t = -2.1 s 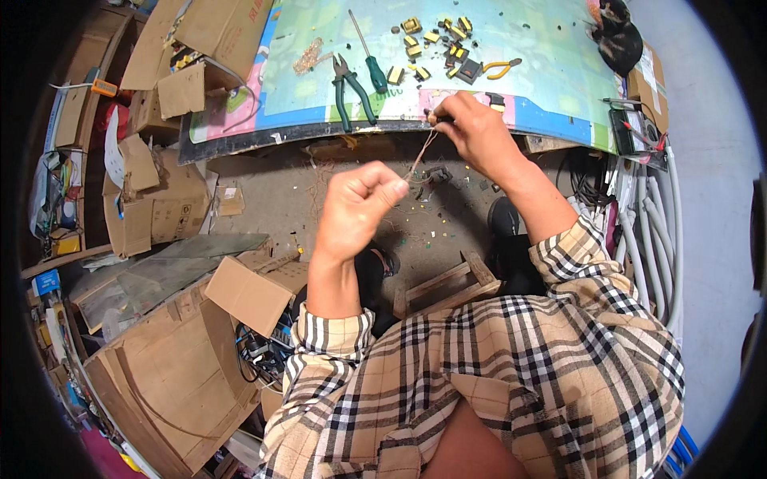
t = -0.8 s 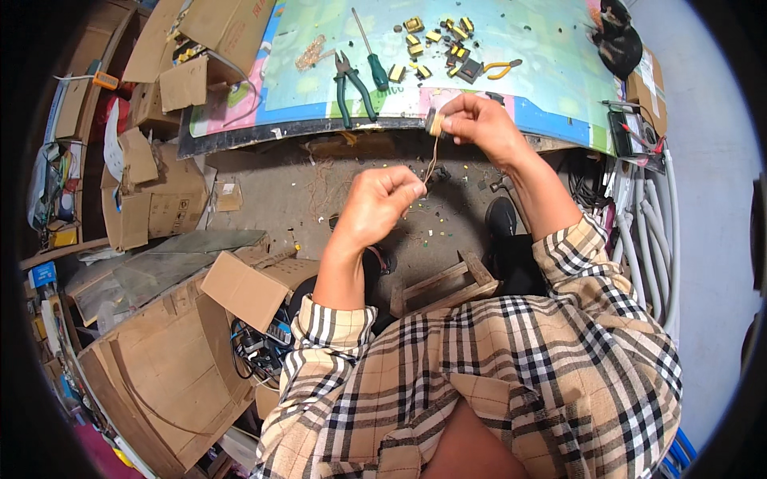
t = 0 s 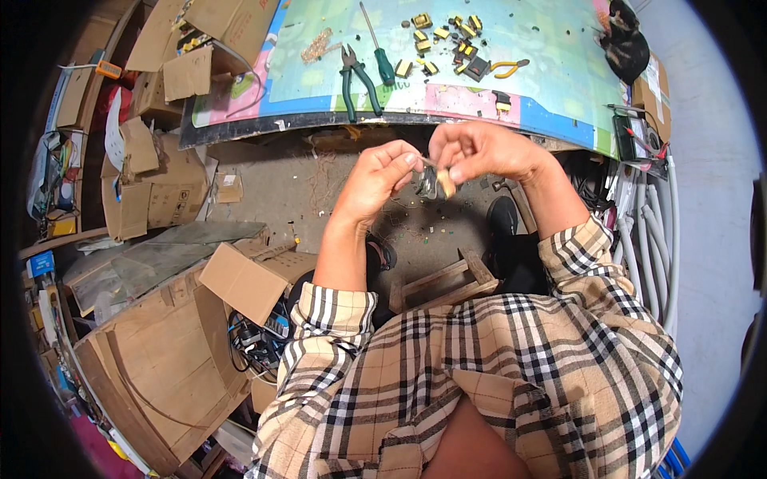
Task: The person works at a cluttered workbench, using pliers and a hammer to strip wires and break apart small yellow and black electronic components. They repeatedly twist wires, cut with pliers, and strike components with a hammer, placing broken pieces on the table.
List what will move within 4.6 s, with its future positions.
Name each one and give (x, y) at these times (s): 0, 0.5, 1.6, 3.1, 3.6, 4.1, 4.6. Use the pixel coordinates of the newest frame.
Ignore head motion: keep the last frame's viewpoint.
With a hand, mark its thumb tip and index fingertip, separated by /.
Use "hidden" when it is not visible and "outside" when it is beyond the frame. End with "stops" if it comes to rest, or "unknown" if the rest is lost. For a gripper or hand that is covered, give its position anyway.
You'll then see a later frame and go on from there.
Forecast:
small yellow and black transformer: (443, 183) (458, 189) (434, 188) (427, 144) (451, 110) (476, 92) (480, 114)
thin copper wire: (427, 163) (410, 155) (422, 171) (447, 179) (434, 147) (434, 158) (392, 135)
left hand: (421, 157)/(425, 168) (382, 149)/(387, 158) (415, 156)/(420, 168) (437, 159)/(441, 154) (415, 162)/(415, 178) (404, 182)/(400, 196) (323, 148)/(329, 162)
right hand: (451, 178)/(439, 163) (461, 177)/(453, 163) (443, 176)/(440, 165) (439, 140)/(432, 124) (458, 122)/(454, 109) (483, 94)/(482, 85) (489, 115)/(487, 105)

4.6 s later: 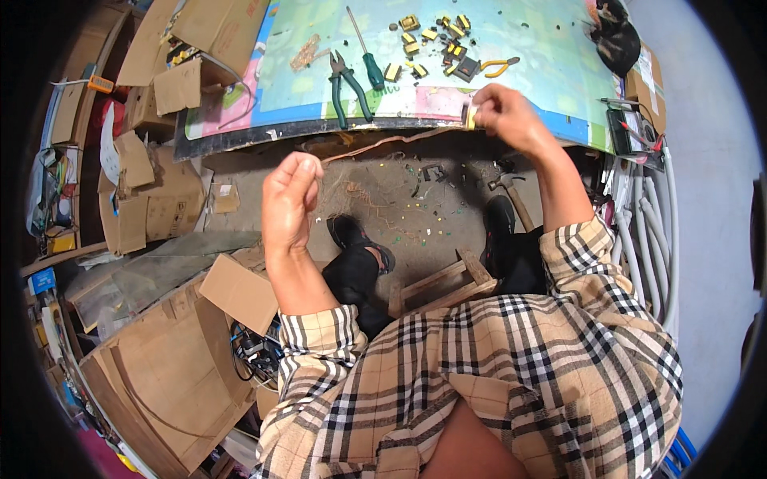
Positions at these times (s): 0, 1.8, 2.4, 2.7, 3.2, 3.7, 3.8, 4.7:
small yellow and black transformer: (470, 116) (450, 117) (453, 158) (449, 144) (431, 174) (427, 161) (424, 160) (405, 151)
thin copper wire: (381, 143) (421, 160) (377, 151) (389, 154) (417, 174) (409, 162) (408, 162) (383, 142)
left hand: (313, 159)/(320, 173) (391, 192)/(395, 204) (317, 158)/(328, 164) (357, 182)/(353, 172) (411, 168)/(415, 174) (398, 156)/(405, 165) (396, 157)/(403, 165) (400, 169)/(395, 169)
right hand: (479, 116)/(476, 106) (457, 117)/(453, 111) (457, 155)/(451, 150) (459, 142)/(446, 134) (437, 167)/(426, 160) (434, 146)/(418, 143) (431, 147)/(418, 143) (420, 155)/(410, 135)

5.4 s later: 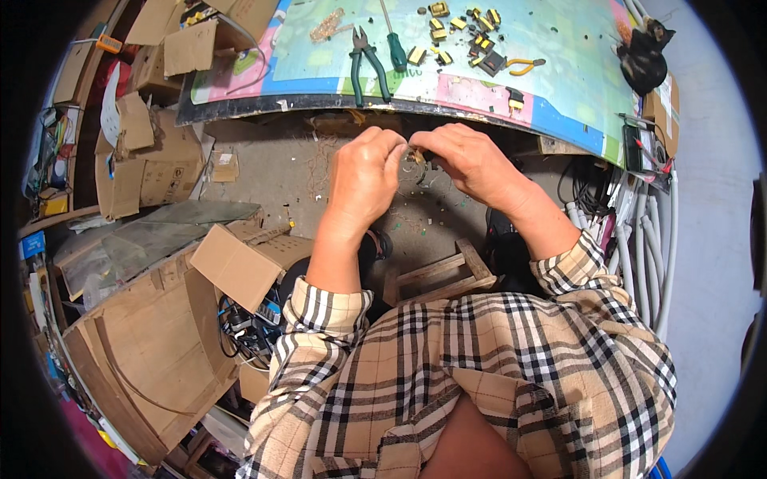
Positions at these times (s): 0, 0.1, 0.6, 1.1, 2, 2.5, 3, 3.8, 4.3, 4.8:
small yellow and black transformer: (417, 154) (418, 153) (420, 158) (457, 109) (426, 183) (427, 174) (411, 182) (495, 85) (466, 104) (450, 116)
thin copper wire: (406, 158) (409, 158) (407, 160) (429, 140) (404, 147) (404, 140) (413, 149) (391, 144) (367, 124) (403, 124)
left hand: (398, 145)/(398, 142) (402, 144)/(400, 141) (405, 142)/(404, 140) (413, 163)/(403, 174) (387, 119)/(380, 128) (380, 118)/(378, 121) (409, 134)/(402, 136) (347, 137)/(346, 147) (334, 130)/(335, 130) (389, 141)/(397, 136)
right hand: (441, 158)/(419, 138) (443, 156)/(420, 136) (440, 162)/(426, 141) (467, 111)/(461, 97) (438, 190)/(436, 162) (438, 180)/(437, 158) (426, 186)/(425, 173) (499, 88)/(496, 81) (477, 105)/(467, 92) (456, 131)/(454, 103)

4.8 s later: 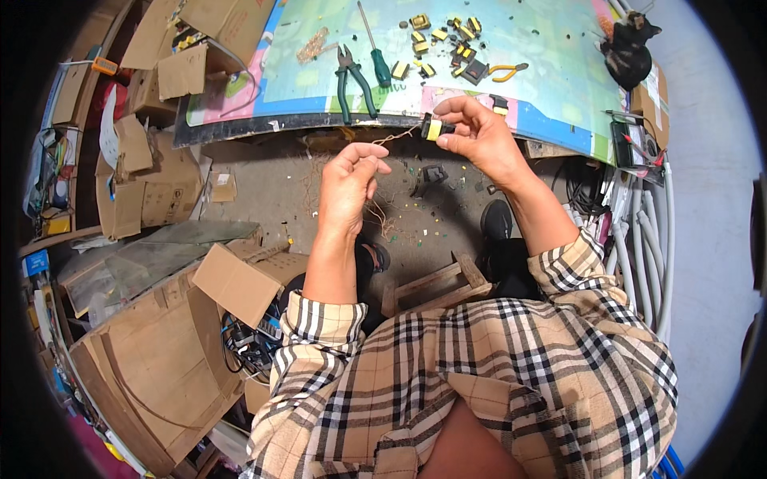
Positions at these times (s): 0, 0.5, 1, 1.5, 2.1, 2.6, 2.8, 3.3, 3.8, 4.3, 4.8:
small yellow and black transformer: (434, 128) (426, 142) (443, 117) (441, 121) (416, 155) (407, 181) (405, 177) (405, 162) (411, 160) stops
thin copper wire: (389, 139) (383, 146) (365, 204) hidden hidden hidden hidden hidden hidden hidden hidden
left hand: (376, 157)/(384, 151) (378, 157)/(379, 135) (345, 147)/(349, 134) (218, 183)/(205, 178) (400, 164)/(395, 145) (395, 166)/(397, 171) (391, 160)/(394, 169) (390, 157)/(396, 146) (402, 174)/(403, 153) (403, 175)/(403, 161) (404, 169)/(400, 159)
right hand: (441, 143)/(438, 115) (433, 153)/(428, 126) (447, 130)/(448, 104) (446, 133)/(444, 106) (429, 165)/(416, 129) (424, 185)/(402, 160) (421, 182)/(405, 157) (416, 166)/(410, 150) (418, 152)/(413, 147) (417, 155)/(415, 151) (421, 148)/(417, 145)

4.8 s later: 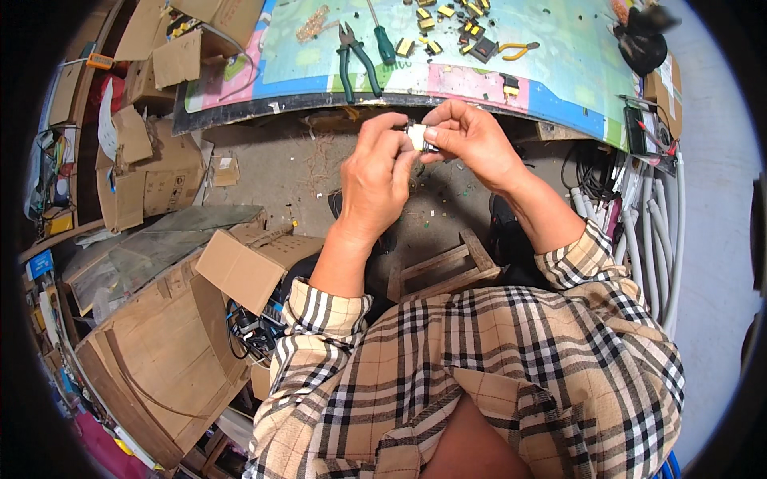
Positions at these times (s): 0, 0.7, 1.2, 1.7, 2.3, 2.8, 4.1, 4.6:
small yellow and black transformer: (418, 138) (419, 122) (415, 122) (422, 132) (417, 136) (414, 136) (461, 173) (486, 163)
claw hammer with wooden handle: hidden hidden hidden hidden hidden hidden (541, 198) (528, 187)
left hand: (410, 150)/(406, 139) (420, 143)/(410, 145) (411, 141)/(404, 130) (408, 144)/(408, 125) (404, 144)/(402, 130) (420, 145)/(413, 134) (463, 175)/(458, 171) (482, 168)/(479, 162)
right hand: (428, 128)/(424, 125) (435, 119)/(424, 115) (427, 135)/(423, 116) (428, 140)/(422, 120) (438, 138)/(429, 123) (458, 116)/(451, 106) (542, 217)/(545, 213) (536, 216)/(542, 208)

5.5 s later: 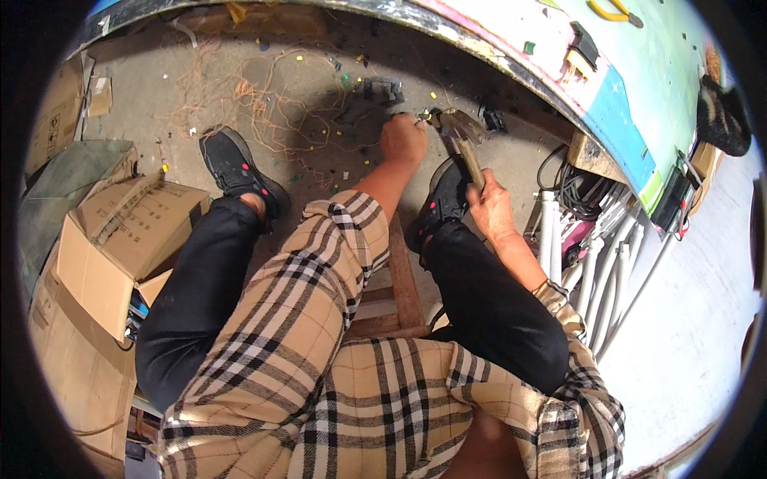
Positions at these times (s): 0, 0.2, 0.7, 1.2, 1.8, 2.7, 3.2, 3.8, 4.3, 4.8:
small yellow and black transformer: (424, 117) (423, 120) (418, 122) (418, 129) (432, 135) (413, 138) (409, 141) (409, 141) (402, 137) (423, 137)
claw hammer with wooden handle: (467, 153) (465, 155) (458, 155) (469, 150) (470, 153) (456, 168) (452, 165) (462, 165) (470, 174) (471, 177)
left hand: (424, 123)/(414, 127) (420, 126)/(418, 127) (411, 128)/(406, 131) (407, 134)/(404, 139) (419, 133)/(418, 140) (394, 135)/(394, 142) (372, 145)/(375, 151) (383, 144)/(379, 140) (398, 142)/(395, 130) (407, 141)/(414, 137)
right hand: (473, 189)/(481, 179) (470, 191)/(478, 182) (466, 191)/(476, 178) (468, 185)/(476, 173) (471, 188)/(477, 183) (463, 203)/(470, 195) (459, 200)/(464, 190) (464, 204)/(468, 196) (468, 215)/(471, 208) (462, 210)/(465, 207)

